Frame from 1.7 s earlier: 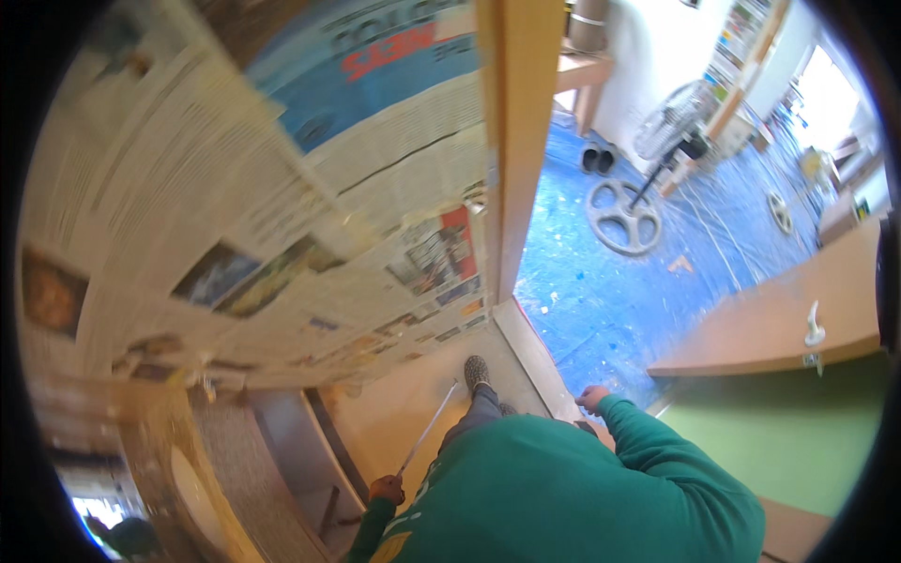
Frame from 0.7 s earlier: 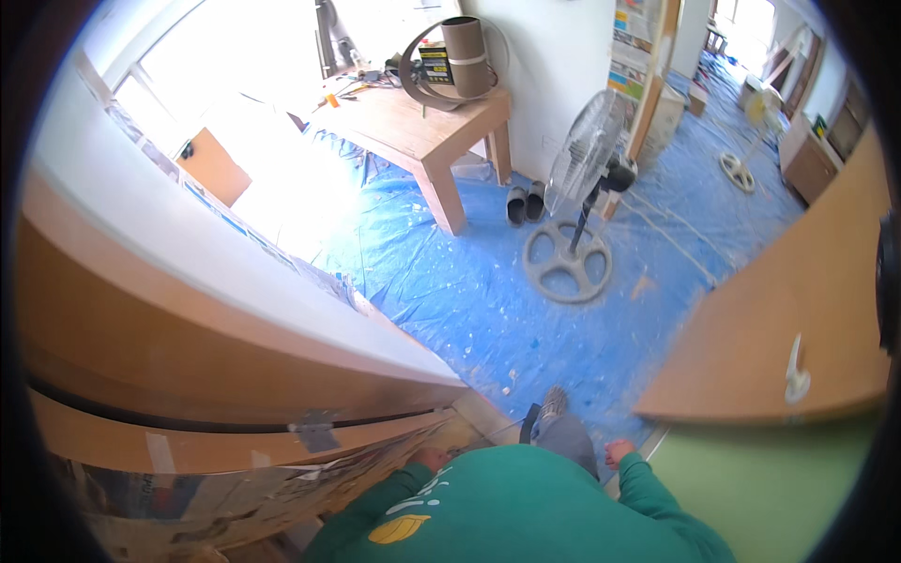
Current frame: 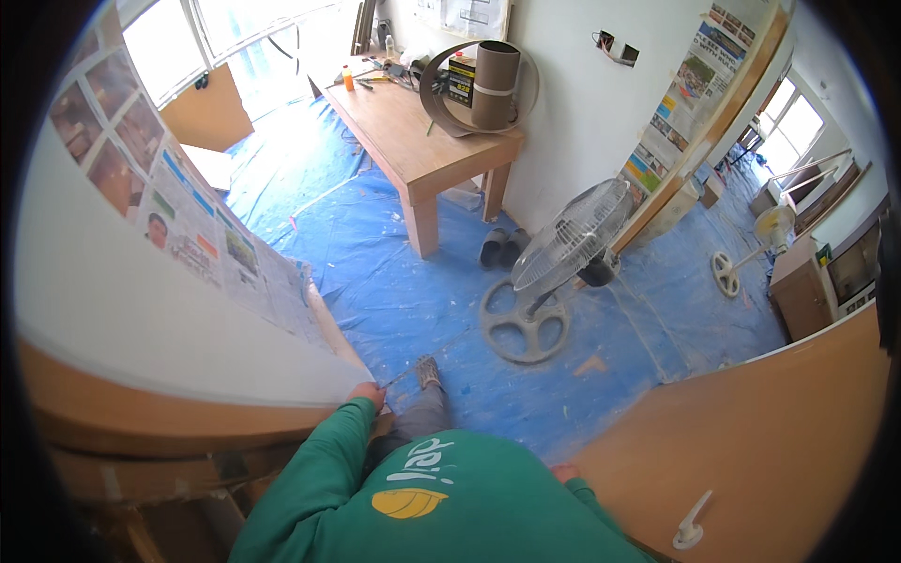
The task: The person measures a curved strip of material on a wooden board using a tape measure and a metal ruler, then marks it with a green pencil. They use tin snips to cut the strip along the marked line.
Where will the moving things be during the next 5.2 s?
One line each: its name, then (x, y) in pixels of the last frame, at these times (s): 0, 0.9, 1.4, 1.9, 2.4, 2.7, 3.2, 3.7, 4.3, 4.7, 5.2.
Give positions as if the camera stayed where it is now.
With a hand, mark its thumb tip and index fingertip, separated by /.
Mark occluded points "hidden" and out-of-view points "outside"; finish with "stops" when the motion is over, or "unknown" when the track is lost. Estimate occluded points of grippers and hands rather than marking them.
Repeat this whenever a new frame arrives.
yellow and black tape measure: (383, 401) (336, 316) (321, 344) (322, 310) (295, 279) (274, 266) (273, 257) (253, 236) (235, 203) (227, 158) (232, 149)
left hand: (382, 388)/(377, 394) (332, 297)/(335, 307) (316, 332)/(320, 344) (316, 295)/(318, 306) (294, 264)/(295, 274) (274, 253)/(276, 263) (274, 249)/(276, 259) (249, 227)/(252, 235) (235, 197)/(235, 203) (227, 151)/(228, 156) (230, 154)/(228, 161)
right hand: (551, 463)/(546, 465) (439, 287)/(444, 289) (431, 219)/(431, 217) (470, 225)/(474, 227) (458, 208)/(461, 211) (419, 184)/(423, 187) (411, 179)/(413, 182) (383, 140)/(385, 142) (340, 132)/(345, 134) (316, 99)/(322, 103) (336, 90)/(350, 87)

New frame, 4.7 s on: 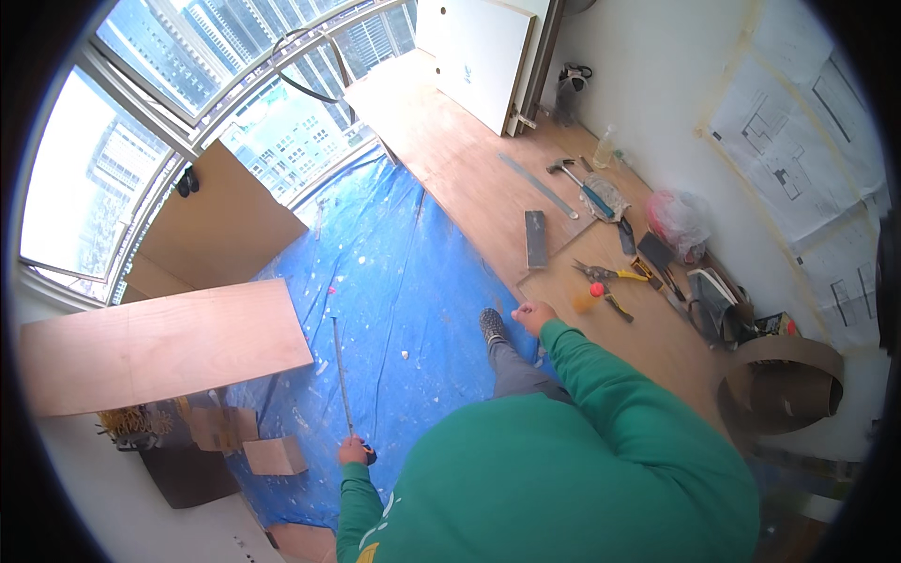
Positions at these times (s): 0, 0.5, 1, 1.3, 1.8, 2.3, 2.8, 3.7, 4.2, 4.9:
yellow and black tape measure: (366, 453) (347, 401) (329, 372) (329, 360) hidden hidden hidden (355, 354) (393, 354) (378, 359)
metal ruler: (539, 186) (539, 186) (539, 186) (532, 183) (534, 182) (585, 174) stops
dark rectangular sharpening stone: (536, 239) (540, 233) (603, 181) (610, 191) stops
left hand: (354, 434)/(361, 442) (361, 436)/(364, 445) (328, 355)/(330, 367) (328, 347)/(331, 359) unknown
right hand: (515, 313)/(525, 313) (529, 253)/(554, 242) (600, 200)/(615, 187) (562, 221)/(571, 215) (564, 221)/(567, 219) (599, 208)/(603, 208) (623, 200)/(626, 198) (539, 382)/(539, 391) (572, 401)/(566, 410) (700, 432)/(709, 433)

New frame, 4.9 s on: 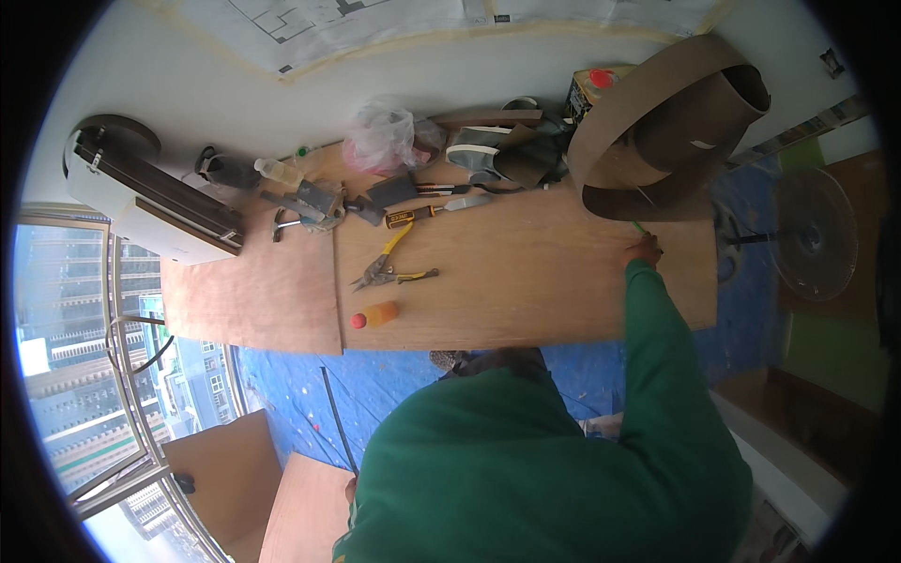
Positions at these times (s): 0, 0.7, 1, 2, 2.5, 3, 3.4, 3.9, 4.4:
yellow and black tape measure: (352, 472) (392, 498) (396, 505) (426, 515) (409, 500) (400, 495) (396, 483) (381, 463) (365, 471)
green pencil: (641, 232) (544, 282) (409, 291) (351, 317) (391, 236) (382, 215) (414, 218) (626, 157) (593, 151)
orange drink bottle with red cap: (376, 315) (376, 315) (376, 315) (376, 315) (404, 251) (392, 224) stops
left hand: (358, 472)/(365, 478) (379, 485)/(386, 490) (380, 490)/(390, 494) (415, 506)/(425, 506) (400, 493)/(408, 497) (388, 484)/(396, 487) (393, 477)/(400, 480) (388, 464)/(393, 470) (368, 466)/(374, 472)
right hand: (630, 245)/(642, 233) (545, 294)/(551, 291) (433, 295)/(433, 277) (376, 337)/(364, 306) (392, 261)/(397, 243) (383, 235)/(389, 213) (416, 227)/(428, 220) (605, 150)/(615, 150) (577, 150)/(594, 158)

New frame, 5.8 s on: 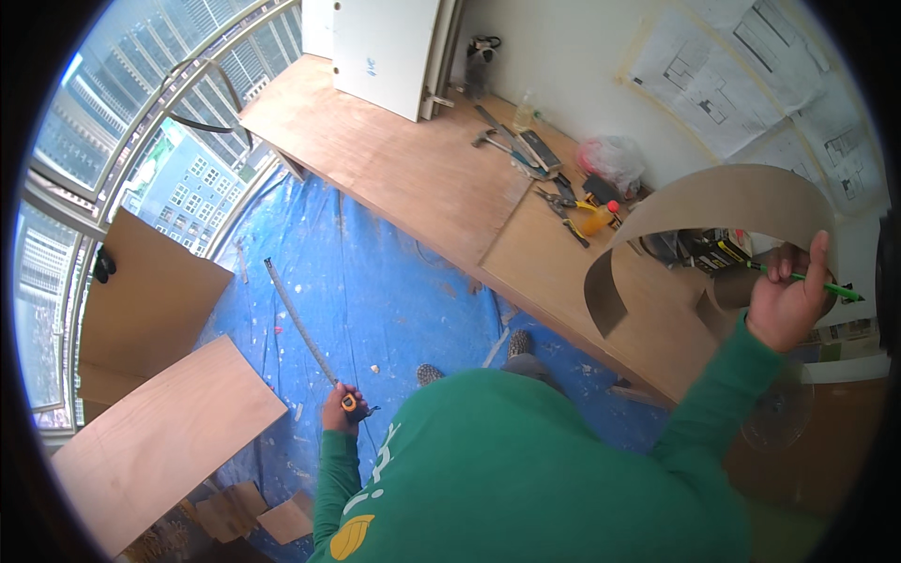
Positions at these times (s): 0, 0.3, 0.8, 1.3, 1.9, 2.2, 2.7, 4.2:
yellow and black tape measure: (353, 407) (328, 370) (313, 239) (309, 154) (290, 118) (296, 110) (272, 101) (261, 66)
curved brown laminate strip: (732, 197) (570, 70) (469, 45) (353, 50) (359, 96) (340, 87) (355, 146) (420, 205)
green pencil: (824, 286) (752, 199) (492, 101) (400, 92) (324, 103) (333, 111) hidden (482, 289)
left hand: (338, 384)/(352, 389) (308, 344)/(324, 345) (299, 204)/(324, 205) (302, 128)/(318, 126) (299, 93)/(314, 91) (305, 85)/(322, 85) (279, 74)/(298, 77) (260, 46)/(275, 43)
right hand: (819, 238)/(807, 243) (700, 124)/(685, 152) (444, 73)/(431, 89) (369, 84)/(360, 97) (311, 88)/(305, 96) (316, 100)/(316, 105) (365, 189)/(375, 189) (492, 278)/(484, 268)

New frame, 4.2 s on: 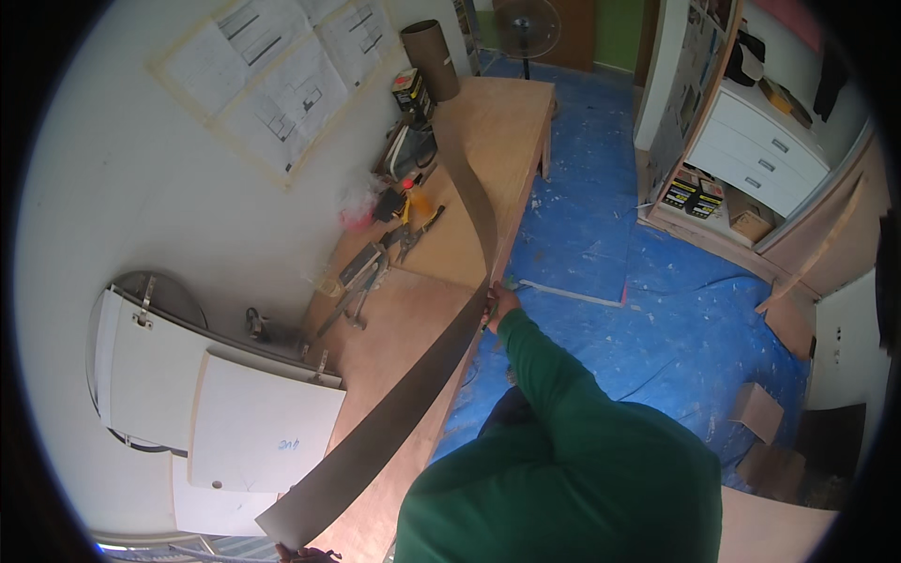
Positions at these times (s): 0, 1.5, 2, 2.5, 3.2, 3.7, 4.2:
yellow and black tape measure: (310, 556) outside (358, 556) (372, 547) (335, 529) (387, 523) (383, 538)
curved brown laminate strip: (462, 331) (412, 372) (408, 265) (448, 304) (425, 359) (428, 412) (396, 449)
green pencil: (508, 286) (518, 177) (513, 78) (509, 156) (503, 188) (480, 259) (434, 341)
left hand: (283, 559)/(277, 542) outside (329, 558)/(326, 549) (341, 548)/(344, 544) (310, 534)/(308, 527) (368, 524)/(372, 521) (365, 542)/(363, 536)
right hand: (497, 279)/(489, 290) (496, 175)/(485, 177) (490, 79)/(501, 77) (495, 167)/(497, 165) (503, 204)/(507, 208) (488, 269)/(486, 273) (439, 350)/(431, 341)

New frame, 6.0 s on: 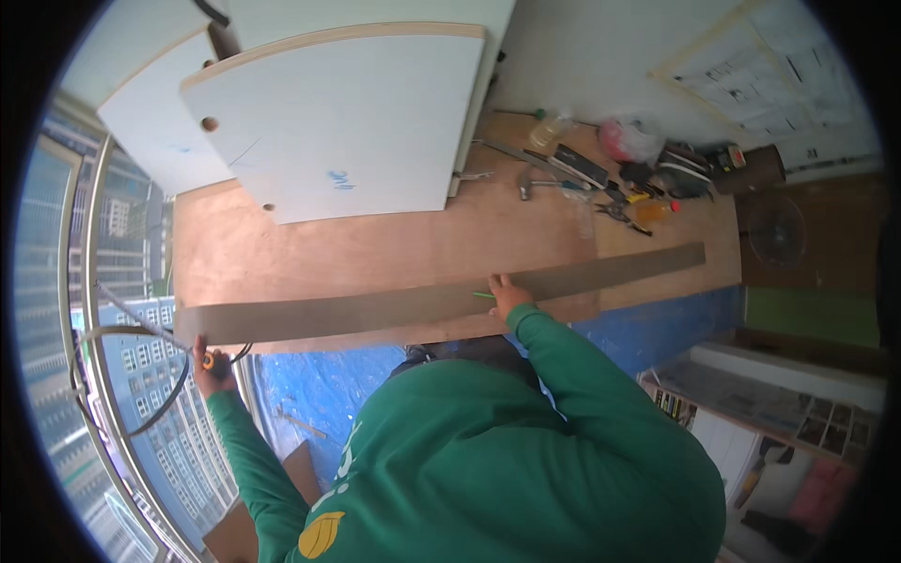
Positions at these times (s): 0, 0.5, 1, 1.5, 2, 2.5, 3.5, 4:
yellow and black tape measure: (215, 365) (230, 362) (342, 346) (349, 338) (333, 333) (304, 320) (396, 323) (429, 327)
curved brown laminate strip: (450, 300) (470, 299) (485, 295) (445, 298) (427, 300) (403, 297) (333, 311) (333, 311)
green pencil: (484, 294) (499, 290) (559, 274) (501, 309) (500, 297) (504, 295) (393, 288) (423, 316)
left hand: (195, 344)/(198, 333) (210, 341)/(216, 331) (332, 323)/(334, 316) (334, 322)/(335, 316) (310, 321)/(313, 318) (281, 312)/(284, 311) (367, 308)/(385, 296) (342, 310)/(353, 306)
right hand: (495, 313)/(495, 275) (511, 310)/(508, 277) (568, 288)/(569, 264) (501, 315)/(496, 304) (500, 305)/(499, 295) (502, 303)/(500, 296) (380, 309)/(390, 304) (426, 341)/(420, 329)

